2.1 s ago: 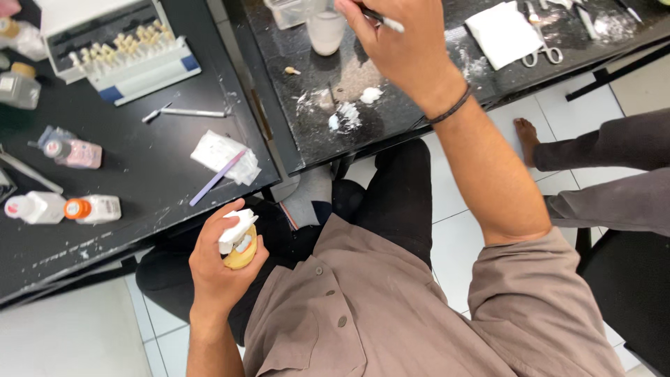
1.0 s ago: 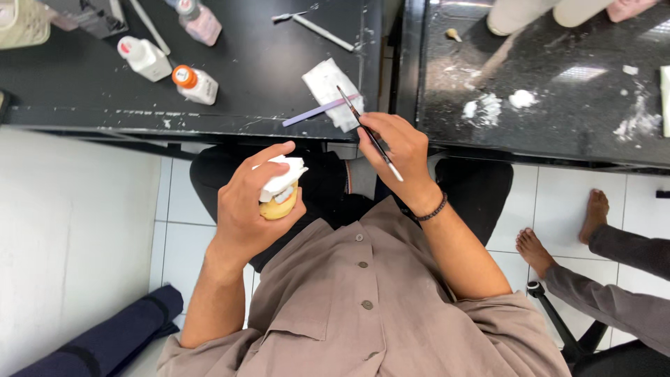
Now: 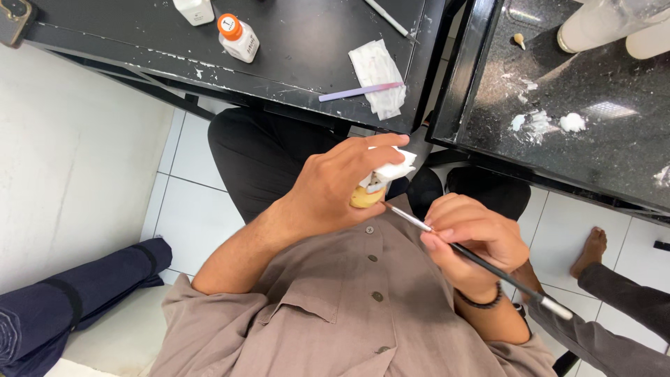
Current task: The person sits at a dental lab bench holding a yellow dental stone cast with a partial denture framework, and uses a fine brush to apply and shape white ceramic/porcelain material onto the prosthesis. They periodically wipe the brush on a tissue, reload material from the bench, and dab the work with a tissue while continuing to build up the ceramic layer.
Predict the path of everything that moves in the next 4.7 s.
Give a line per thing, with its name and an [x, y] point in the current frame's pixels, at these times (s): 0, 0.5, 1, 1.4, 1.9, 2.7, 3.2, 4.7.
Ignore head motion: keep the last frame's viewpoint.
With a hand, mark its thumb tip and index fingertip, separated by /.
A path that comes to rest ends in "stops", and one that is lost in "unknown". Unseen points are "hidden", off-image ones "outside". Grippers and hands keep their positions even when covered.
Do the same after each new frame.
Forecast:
yellow dental cast with prosthesis: [367, 193] [383, 193] [385, 194] [386, 196] [388, 198] [391, 199] stops
fine black brush with white end: [471, 257] [433, 263] [432, 265] [433, 267] [441, 269] [441, 272] stops
crumpled white tissue wad: [394, 164] [403, 158] [407, 160] [409, 161] [411, 164] [415, 165] [416, 167] [417, 171]
left hand: [383, 194]/[396, 153] [398, 188]/[405, 146] [398, 189]/[409, 149] [400, 191]/[410, 150] [405, 196]/[415, 151] [405, 196]/[418, 154] stops
right hand: [433, 237]/[446, 223] [399, 218]/[417, 219] [396, 216]/[415, 216] [397, 217]/[417, 219] [404, 219]/[422, 219] [404, 220]/[424, 223] [409, 222]/[427, 224] [408, 228]/[424, 228]

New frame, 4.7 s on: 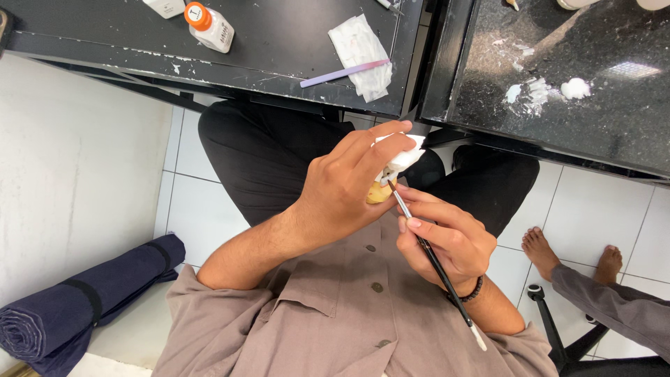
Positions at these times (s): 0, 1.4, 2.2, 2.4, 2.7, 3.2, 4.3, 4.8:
yellow dental cast with prosthesis: [380, 191] [382, 216] [385, 219] [384, 212] [388, 214] [386, 227] [386, 234] [386, 235]
fine black brush with white end: [435, 264] [515, 261] [523, 255] [546, 275] [519, 285] [528, 279] [525, 265] [525, 264]
crumpled white tissue wad: [404, 155] [415, 194] [419, 198] [419, 189] [423, 190] [424, 205] [426, 215] [426, 218]
left hand: [400, 184]/[406, 140] [393, 211]/[426, 182] [389, 214]/[431, 188] [394, 210]/[424, 176] [398, 218]/[428, 175] [399, 228]/[430, 192] [401, 232]/[435, 199] [401, 233]/[437, 202]
right hand: [400, 215]/[414, 214] [440, 227]/[455, 231] [449, 225]/[459, 226] [475, 236]/[493, 233] [446, 240]/[463, 240] [448, 236]/[463, 237] [437, 238]/[449, 238] [436, 241]/[447, 239]

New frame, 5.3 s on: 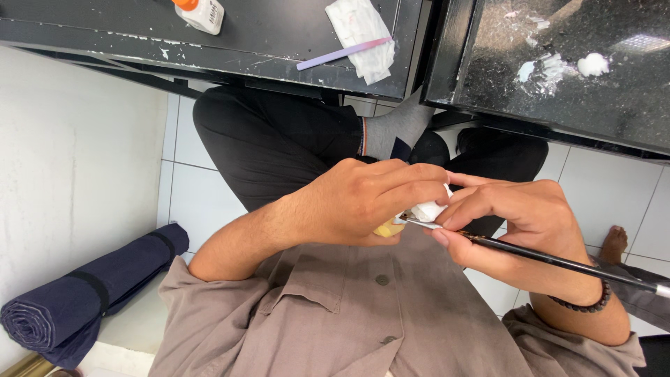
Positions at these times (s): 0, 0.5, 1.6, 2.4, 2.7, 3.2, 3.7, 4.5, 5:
yellow dental cast with prosthesis: [389, 225] [388, 212] [390, 226] [389, 229] [389, 230] [393, 228] [392, 228] [382, 201] [382, 216]
fine black brush with white end: [534, 254] [545, 276] [537, 242] [538, 244] [538, 244] [537, 244] [537, 245] [610, 227] [529, 250]
crumpled white tissue wad: [429, 207] [422, 183] [436, 206] [436, 208] [436, 209] [439, 208] [437, 208] [409, 169] [424, 193]
left hand: [406, 223]/[442, 192] [408, 215]/[425, 170] [403, 229]/[441, 192] [404, 230]/[443, 194] [404, 232]/[443, 196] [408, 229]/[446, 192] [408, 228]/[447, 193] [401, 206]/[415, 155] [401, 213]/[427, 179]
right hand: [440, 230]/[452, 228] [468, 235]/[484, 228] [450, 231]/[463, 231] [453, 234]/[466, 232] [452, 234]/[467, 233] [451, 234]/[464, 233] [449, 234]/[462, 233] [558, 215]/[579, 202] [451, 226]/[469, 227]

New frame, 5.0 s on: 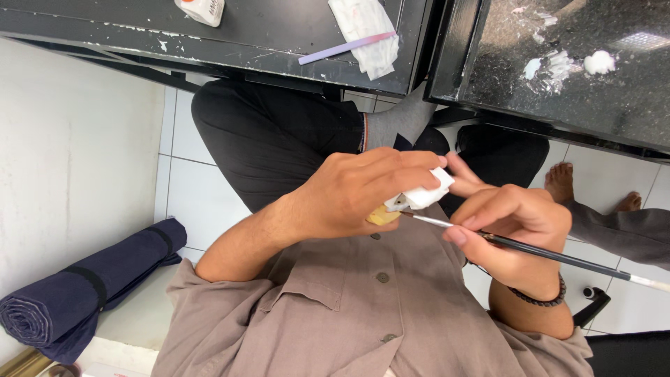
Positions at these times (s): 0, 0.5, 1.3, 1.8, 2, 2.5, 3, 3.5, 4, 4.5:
yellow dental cast with prosthesis: [384, 214] [387, 226] [396, 177] [393, 175] [393, 175] [380, 212] [393, 220] [407, 179] [391, 205] [409, 205]
fine black brush with white end: [532, 249] [534, 261] [543, 278] [541, 281] [540, 283] [603, 251] [441, 212] [447, 210] [431, 207] [445, 209]
crumpled white tissue wad: [427, 191] [434, 213] [438, 214] [436, 213] [436, 212] [415, 184] [434, 201] [431, 208] [408, 198] [289, 136]
left hand: [403, 211]/[430, 177] [401, 210]/[442, 195] [413, 194]/[432, 198] [412, 190]/[432, 195] [412, 190]/[432, 193] [408, 208]/[418, 169] [428, 217]/[433, 186] [398, 249]/[430, 199] [381, 197]/[397, 183] [300, 139]/[285, 128]
right hand: [454, 224]/[473, 225] [448, 234]/[465, 236] [454, 241]/[470, 244] [443, 240]/[457, 241] [442, 238]/[457, 241] [560, 215]/[549, 207] [410, 232]/[402, 151] [397, 209]/[413, 152] [394, 233]/[395, 161] [409, 244]/[409, 166]

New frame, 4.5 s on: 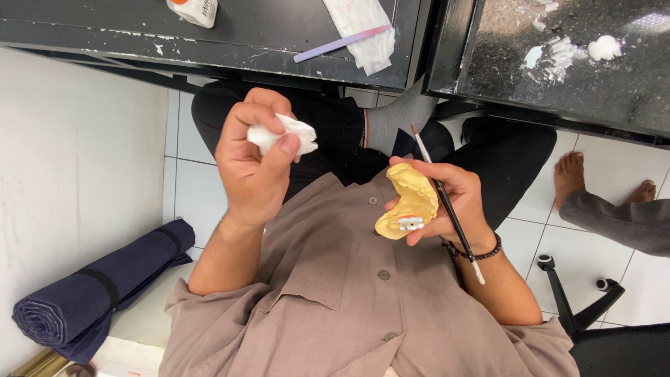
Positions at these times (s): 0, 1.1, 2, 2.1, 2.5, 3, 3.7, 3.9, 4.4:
yellow dental cast with prosthesis: [410, 201] [415, 187] [430, 181] [424, 181] [399, 170] [388, 170] [379, 188] [371, 194] [369, 203]
fine black brush with white end: [447, 204] [451, 195] [464, 194] [458, 194] [435, 195] [426, 194] [422, 196] [419, 202] [417, 202]
crumpled white tissue wad: [285, 135] [268, 131] [266, 155] [263, 155] [325, 145] [359, 153] [392, 167] [393, 175] [390, 188]
left hand: [296, 138]/[281, 127] [268, 126]/[272, 101] [273, 152]/[264, 128] [274, 147]/[258, 125] [320, 146]/[322, 127] [353, 168]/[352, 152] [389, 208]/[385, 165] [390, 206]/[385, 170] [391, 212]/[382, 178]
right hand: [412, 240]/[410, 162] [412, 225]/[419, 146] [423, 221]/[439, 142] [417, 218]/[433, 141] [390, 199]/[410, 134] [380, 194]/[400, 134] [381, 202]/[387, 148] [378, 207]/[378, 158] [378, 214]/[374, 161]

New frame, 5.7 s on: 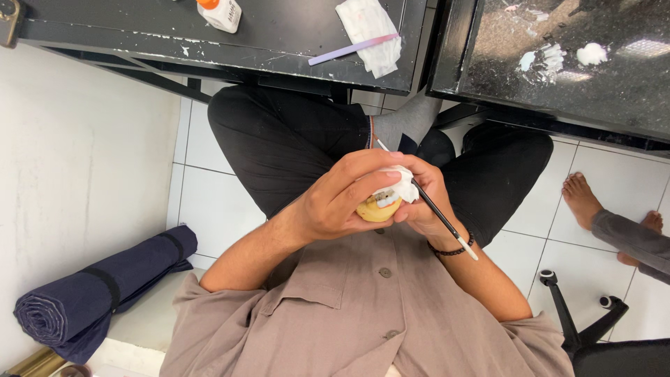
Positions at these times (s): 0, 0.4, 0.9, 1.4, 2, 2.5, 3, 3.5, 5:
yellow dental cast with prosthesis: [379, 203] [379, 202] [380, 207] [381, 207] [377, 209] [376, 194] [374, 196] [367, 163] [301, 115]
fine black brush with white end: [425, 197] [425, 197] [429, 200] [428, 200] [426, 200] [425, 194] [427, 195] [489, 178] hidden
crumpled white tissue wad: [402, 184] [405, 185] [406, 190] [406, 186] [399, 188] [396, 169] [397, 175] [414, 193] [292, 97]
left hand: [402, 208]/[395, 173] [402, 207]/[397, 172] [400, 218]/[399, 177] [398, 218]/[393, 170] [399, 215]/[390, 172] [393, 210]/[393, 159] [399, 206]/[394, 165] [390, 187]/[408, 192] [326, 117]/[284, 75]
right hand: [400, 216]/[386, 159] [401, 215]/[386, 159] [400, 220]/[390, 168] [400, 220]/[390, 164] [399, 220]/[386, 166] [396, 209]/[385, 162] [394, 201]/[387, 157] [511, 160]/[447, 142] outside

